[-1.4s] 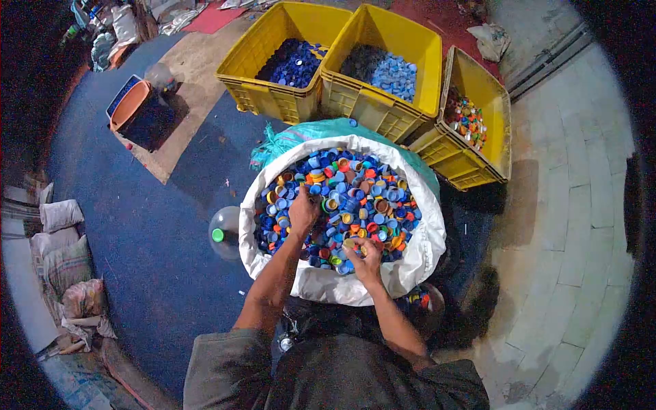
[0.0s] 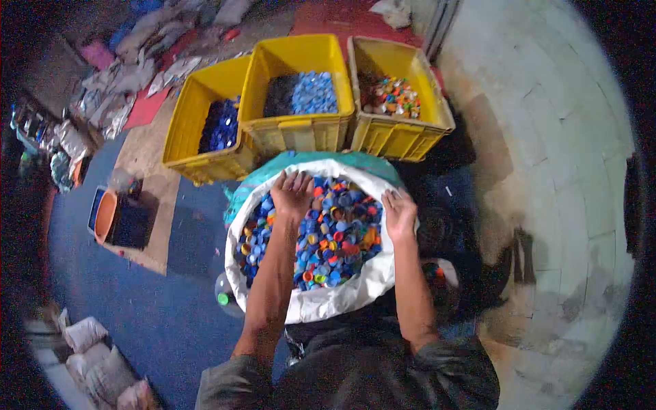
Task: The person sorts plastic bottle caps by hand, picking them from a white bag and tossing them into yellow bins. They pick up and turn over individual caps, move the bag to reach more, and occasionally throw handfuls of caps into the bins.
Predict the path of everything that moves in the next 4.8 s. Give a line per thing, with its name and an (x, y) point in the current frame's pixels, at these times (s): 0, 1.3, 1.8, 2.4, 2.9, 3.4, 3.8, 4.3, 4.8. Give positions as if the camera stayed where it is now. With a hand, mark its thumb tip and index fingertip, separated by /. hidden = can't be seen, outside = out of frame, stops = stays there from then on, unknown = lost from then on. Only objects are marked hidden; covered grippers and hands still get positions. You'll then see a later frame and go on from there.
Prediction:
handful of dark blue bottle caps: hidden hidden (321, 265) (349, 270) (335, 267) (339, 264) (343, 262) (348, 259) (345, 265)
left hand: (281, 172)/(298, 170) (297, 268)/(296, 268) (311, 263)/(311, 263) (301, 251)/(286, 253) (300, 257)/(289, 254) (280, 276)/(286, 275) (289, 272)/(289, 273) (306, 238)/(295, 236) (307, 229)/(293, 233)
right hand: (398, 197)/(397, 188) (324, 259)/(328, 247) (322, 271)/(323, 254) (348, 262)/(345, 260) (329, 264)/(329, 261) (310, 254)/(315, 246) (314, 248)/(317, 242) (352, 260)/(344, 249) (350, 263)/(345, 257)

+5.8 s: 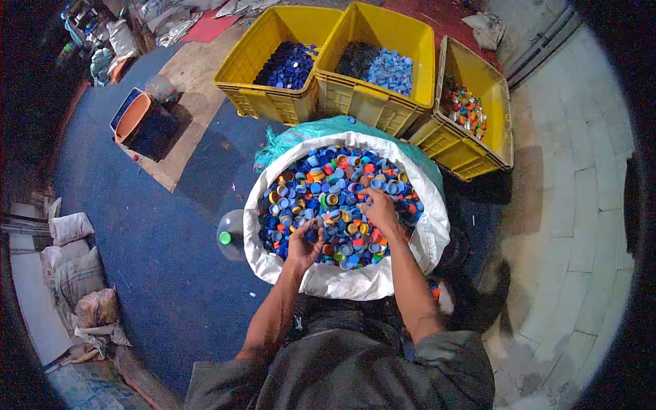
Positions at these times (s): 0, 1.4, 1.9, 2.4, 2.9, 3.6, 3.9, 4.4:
handful of dark blue bottle caps: hidden hidden hidden hidden (350, 228) (342, 222) (310, 88) hidden
handful of dark blue bottle caps: (312, 235) hidden hidden hidden (316, 239) (310, 230) (269, 99) hidden
left hand: (307, 222)/(314, 221) (339, 236)/(332, 223) (342, 234)/(334, 222) (347, 232)/(333, 222) (336, 233)/(318, 233) (303, 214)/(311, 215) (244, 99)/(270, 98) (276, 215)/(273, 213)
right hand: (360, 208)/(361, 193) (349, 225)/(341, 216) (343, 229)/(345, 213) (341, 233)/(340, 217) (344, 218)/(341, 206) (351, 225)/(341, 211) (329, 106)/(327, 104) (350, 213)/(355, 207)

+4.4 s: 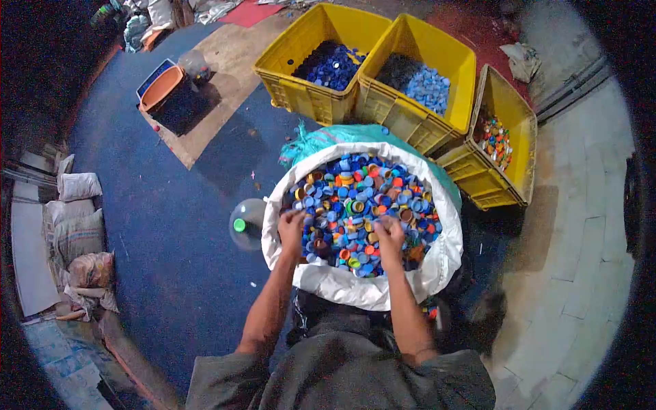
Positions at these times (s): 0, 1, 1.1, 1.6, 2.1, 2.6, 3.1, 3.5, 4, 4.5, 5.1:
handful of light blue bottle caps: hidden hidden hidden (373, 247) (371, 261) (362, 254) (367, 254) (371, 254) (376, 254) (376, 255) (361, 183)
handful of light blue bottle caps: hidden hidden hidden hidden hidden hidden (304, 249) hidden hidden hidden (325, 173)
left hand: (301, 212)/(298, 210) (315, 227)/(301, 223) (319, 231)/(305, 225) (337, 252)/(331, 229) (337, 252)/(340, 226) (337, 244)/(337, 230) (296, 239)/(301, 237) (325, 235)/(323, 233) (353, 225)/(346, 216) (360, 222)/(348, 220) (337, 170)/(336, 167)
right hand: (376, 224)/(381, 218) (347, 244)/(343, 222) (347, 242)/(343, 221) (377, 246)/(376, 231) (370, 252)/(370, 245) (358, 244)/(360, 238) (346, 235)/(361, 226) (347, 233)/(362, 225) (375, 249)/(378, 238) (378, 252)/(378, 240) (373, 176)/(367, 173)

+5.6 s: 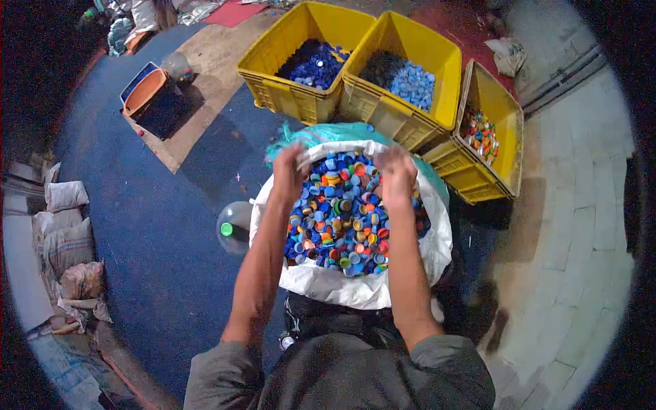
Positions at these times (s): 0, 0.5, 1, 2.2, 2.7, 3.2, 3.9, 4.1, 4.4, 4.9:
handful of gold-brown bottle caps: hidden hidden hidden hidden hidden hidden hidden (349, 229) (368, 248) (370, 258)
left hand: (296, 148)/(305, 148) (334, 232)/(322, 224) (343, 230)/(330, 220) (299, 250)/(300, 249) (298, 248)/(300, 249) (300, 246)/(302, 247) (308, 242)/(307, 245) (321, 236)/(314, 236) (338, 218)/(336, 203) (342, 209)/(344, 198)
right hand: (390, 159)/(391, 149) (367, 265)/(369, 261) (365, 265)/(367, 260) (343, 238)/(343, 225) (340, 236)/(341, 227) (344, 239)/(349, 225) (345, 228)/(345, 213) (345, 228)/(354, 214) (381, 238)/(374, 236) (378, 244)/(374, 244)

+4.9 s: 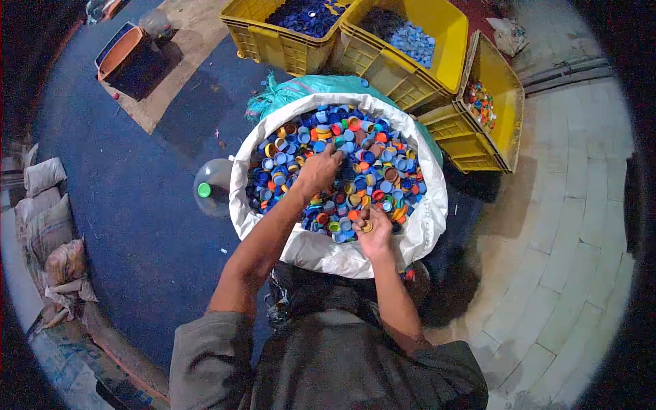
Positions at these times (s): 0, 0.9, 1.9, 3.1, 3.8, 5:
handful of gold-brown bottle caps: hidden (269, 214) (284, 213) (503, 152) hidden hidden
handful of gold-brown bottle caps: (366, 223) hidden hidden (498, 173) hidden hidden
left hand: (335, 167)/(338, 155) (268, 198)/(268, 197) (281, 200)/(285, 201) (515, 126)/(520, 133) (309, 197)/(306, 192) (308, 230)/(290, 213)
right hand: (375, 208)/(370, 209) (311, 186)/(315, 172) (305, 165)/(290, 154) (516, 193)/(517, 179) (357, 242)/(365, 232) (383, 236)/(376, 230)

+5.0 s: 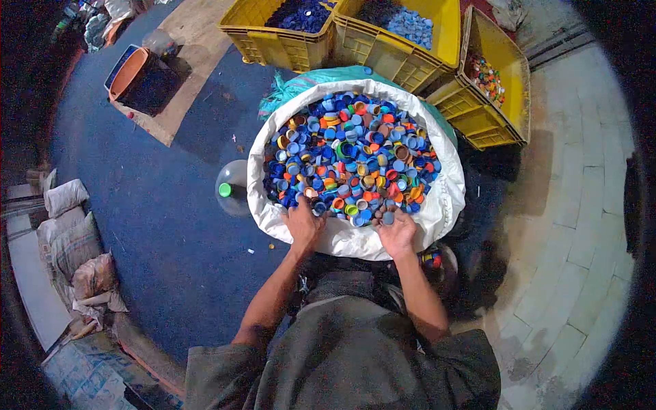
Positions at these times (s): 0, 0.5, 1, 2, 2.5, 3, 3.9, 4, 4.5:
handful of grey bottle caps: (387, 216) hidden hidden (374, 208) (378, 208) (393, 182) hidden hidden hidden
handful of grey bottle caps: hidden hidden (302, 210) (317, 206) (325, 205) (358, 168) hidden hidden hidden
left hand: (325, 214)/(306, 199) (324, 210)/(311, 196) (299, 196)/(302, 199) (332, 216)/(325, 202) (337, 206)/(333, 202) (360, 155)/(365, 159) (313, 170)/(311, 171) (315, 179)/(312, 179) (318, 188)/(313, 184)
right hand: (399, 212)/(391, 207) (369, 218)/(370, 204) (367, 213)/(366, 200) (389, 209)/(378, 195) (394, 197)/(381, 193) (412, 177)/(400, 169) (376, 199)/(384, 193) (370, 191)/(377, 183) (354, 161)/(361, 134)

